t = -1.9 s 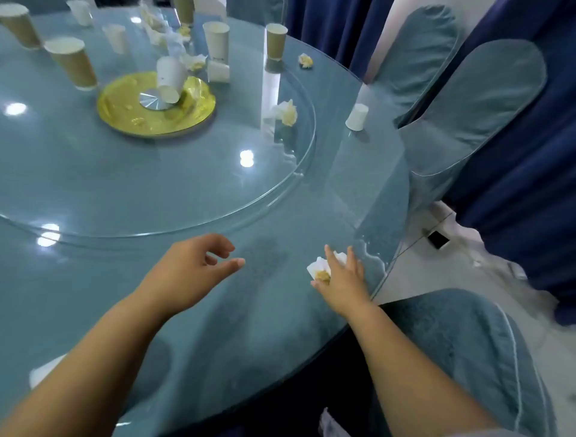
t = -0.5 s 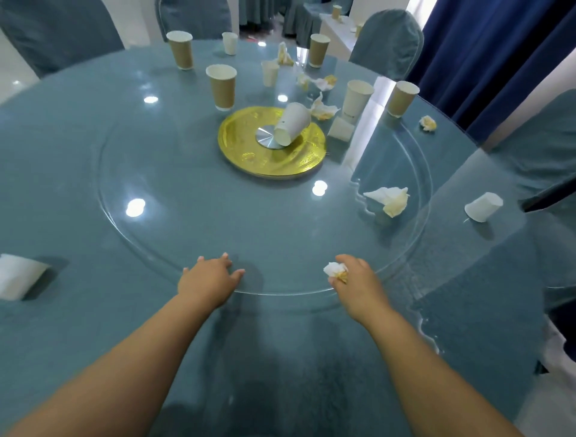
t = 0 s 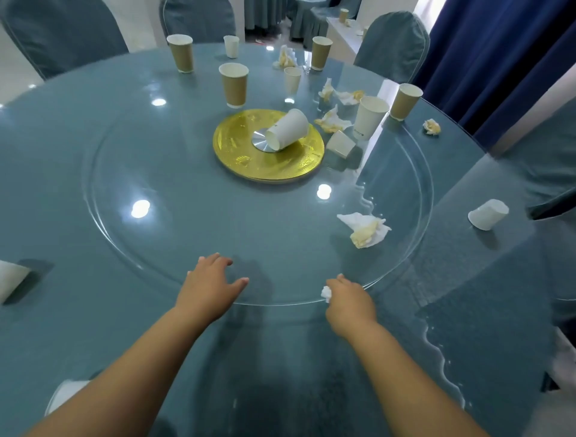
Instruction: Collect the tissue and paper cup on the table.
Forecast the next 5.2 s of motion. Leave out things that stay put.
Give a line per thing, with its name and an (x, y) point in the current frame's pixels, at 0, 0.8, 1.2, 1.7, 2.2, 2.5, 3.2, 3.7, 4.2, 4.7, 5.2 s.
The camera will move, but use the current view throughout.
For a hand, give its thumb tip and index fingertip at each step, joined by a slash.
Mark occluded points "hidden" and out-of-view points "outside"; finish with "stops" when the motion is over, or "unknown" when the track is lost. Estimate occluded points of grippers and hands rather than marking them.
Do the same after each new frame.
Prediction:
crumpled stained tissue wad: (327, 293) (364, 276) (350, 289) (323, 288) (349, 293) (337, 290) (320, 262) (309, 243) (296, 238) (278, 243) (279, 273)
crumpled white tissue wad: (364, 229) (364, 229) (272, 265) (266, 265) (278, 276) hidden hidden hidden hidden hidden (227, 232)
white tissue with yellow stain: (350, 96) (350, 96) (350, 96) (350, 96) (350, 96) (350, 96) (356, 238) (310, 243) hidden hidden hidden
long stained tissue: (327, 90) (327, 90) (327, 90) (327, 90) (327, 90) (327, 90) (327, 90) (327, 90) (295, 234) hidden hidden
crumpled brown-stained tissue: (332, 121) (332, 121) (332, 121) (332, 121) (332, 121) (332, 121) (332, 121) (332, 121) (332, 121) (224, 185) (228, 233)
left hand: (246, 276)/(229, 258) (309, 274)/(306, 227) (263, 271)/(267, 259) (249, 260)/(251, 259) (262, 263)/(276, 268) (286, 258)/(271, 279) (262, 271)/(278, 257) (246, 274)/(262, 258) (231, 229)/(246, 202) (226, 210)/(229, 192) (224, 255)/(220, 246)
right hand: (337, 302)/(329, 292) (370, 283)/(371, 256) (357, 294)/(352, 275) (323, 290)/(318, 276) (361, 301)/(340, 270) (341, 292)/(329, 284) (362, 269)/(342, 227) (327, 264)/(310, 234) (314, 258)/(296, 240) (289, 257)/(275, 242) (290, 279)/(286, 267)

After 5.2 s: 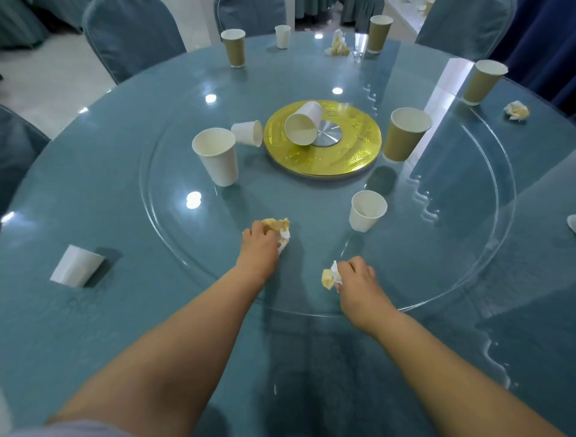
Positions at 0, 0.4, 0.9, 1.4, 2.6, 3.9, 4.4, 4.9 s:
crumpled stained tissue wad: (331, 277) (342, 299) (308, 359) (243, 395) (168, 368) (157, 271) (173, 276) (171, 340)
crumpled white tissue wad: (279, 232) (283, 276) (211, 349) (35, 405) hidden hidden hidden (118, 312)
small white paper cup: hidden (129, 390) (129, 390) (129, 390) (118, 367) (140, 278) (146, 257) (142, 287)
small white paper cup: (76, 267) (76, 267) (76, 267) (76, 267) (76, 267) (97, 264) (137, 282) (142, 301)
crumpled brown-stained tissue: (279, 232) (280, 320) hidden hidden hidden hidden hidden hidden
left hand: (273, 253)/(270, 244) (266, 273)/(265, 266) (188, 349)/(195, 367) (73, 386)/(55, 391) (112, 380)/(121, 370) (94, 283)/(80, 269) (146, 309)/(133, 272) (153, 330)/(141, 281)
right hand: (344, 285)/(338, 271) (351, 304)/(349, 294) (303, 358)/(299, 368) (236, 388)/(232, 364) (136, 386)/(152, 335) (131, 287)/(151, 256) (137, 260)/(164, 245) (135, 305)/(142, 288)

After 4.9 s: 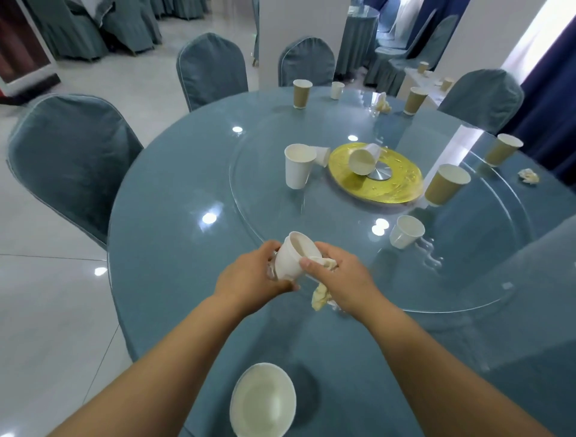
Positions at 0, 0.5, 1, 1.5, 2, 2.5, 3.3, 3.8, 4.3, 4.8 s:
crumpled stained tissue wad: (323, 288) (362, 314) (451, 389) outside outside hidden hidden hidden outside outside
crumpled white tissue wad: (271, 268) (307, 281) (368, 327) outside outside outside hidden outside outside outside
small white paper cup: (300, 250) (336, 271) (402, 323) outside outside outside hidden outside outside outside
small white paper cup: (288, 263) (328, 283) (400, 342) outside outside hidden hidden outside outside outside
left hand: (300, 284)/(286, 250) (337, 302)/(331, 250) (405, 363)/(405, 300) outside outside unknown
right hand: (300, 260)/(300, 251) (338, 286)/(340, 270) (435, 334)/(435, 332) outside unknown

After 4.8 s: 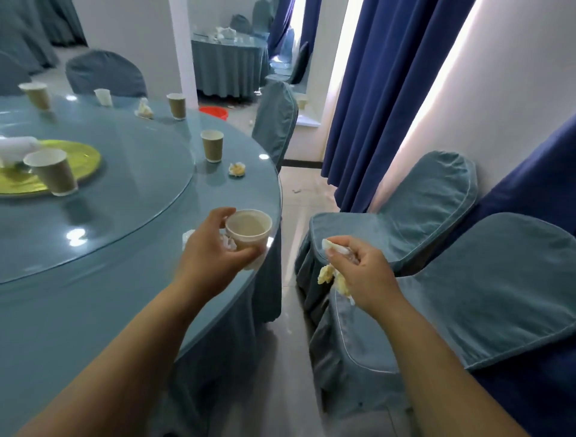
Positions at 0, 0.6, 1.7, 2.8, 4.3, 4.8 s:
crumpled stained tissue wad: (335, 270) (286, 182) (232, 176) (235, 107) (190, 77) (146, 88)
crumpled white tissue wad: (227, 241) (225, 174) (207, 160) (211, 103) (181, 88) (154, 90)
small white paper cup: (249, 232) (237, 167) (210, 155) (212, 98) (180, 84) (153, 87)
small white paper cup: (250, 247) (240, 176) (215, 159) (217, 102) (185, 87) (158, 89)
left hand: (265, 245)/(238, 209) (247, 172)/(226, 156) (219, 155)/(199, 153) (220, 102)/(204, 93) (187, 86)/(170, 79) (159, 90)/(145, 82)
right hand: (328, 246)/(325, 240) (279, 175)/(276, 175) (236, 178)/(224, 175) (236, 109)/(231, 107) (191, 79)/(185, 77) (150, 90)/(142, 90)

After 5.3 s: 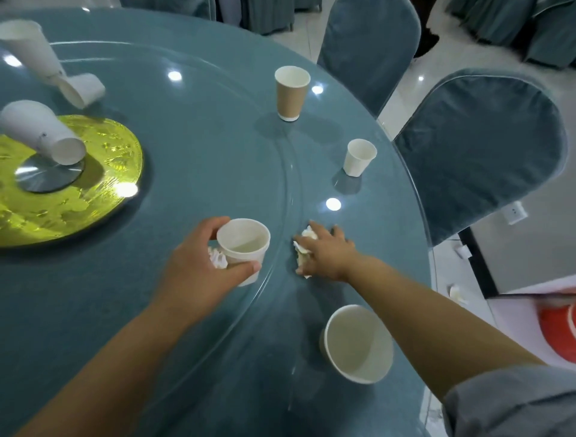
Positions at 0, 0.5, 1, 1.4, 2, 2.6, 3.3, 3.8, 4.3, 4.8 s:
crumpled stained tissue wad: (305, 245) (325, 244) (253, 329) outside hidden hidden hidden hidden hidden hidden
crumpled white tissue wad: (217, 258) (187, 272) outside outside outside outside hidden hidden hidden hidden
small white paper cup: (243, 245) (218, 255) (64, 404) outside outside outside hidden hidden hidden hidden
small white paper cup: (244, 259) (220, 273) (75, 431) outside outside outside hidden hidden hidden hidden
left hand: (254, 266)/(233, 223) (234, 280)/(202, 229) (114, 429)/(30, 365) outside outside outside unknown
right hand: (297, 269)/(292, 239) (325, 252)/(322, 239) (231, 351)/(232, 289) outside outside unknown

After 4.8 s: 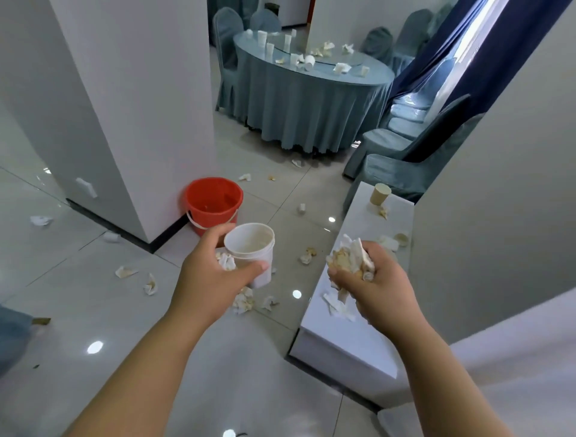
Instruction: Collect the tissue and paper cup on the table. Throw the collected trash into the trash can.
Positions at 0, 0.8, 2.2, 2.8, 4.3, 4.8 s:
crumpled stained tissue wad: (350, 260) (294, 146) (217, 143) (217, 229) stops
crumpled white tissue wad: (226, 261) (189, 218) (165, 212) (193, 221) (207, 222) (207, 222)
small white paper cup: (250, 249) (210, 202) (180, 195) (202, 206) (225, 213) (225, 213)
small white paper cup: (254, 263) (214, 211) (183, 200) (205, 210) (225, 213) (225, 213)
left hand: (265, 264)/(243, 226) (242, 158)/(224, 144) (195, 124)/(183, 118) (212, 137)/(201, 137) (198, 133)/(196, 138) (153, 128)/(152, 131)
right hand: (333, 269)/(346, 258) (287, 152)/(290, 146) (214, 138)/(223, 144) (230, 137)/(232, 137) (225, 132)/(227, 133) (178, 124)/(178, 127)

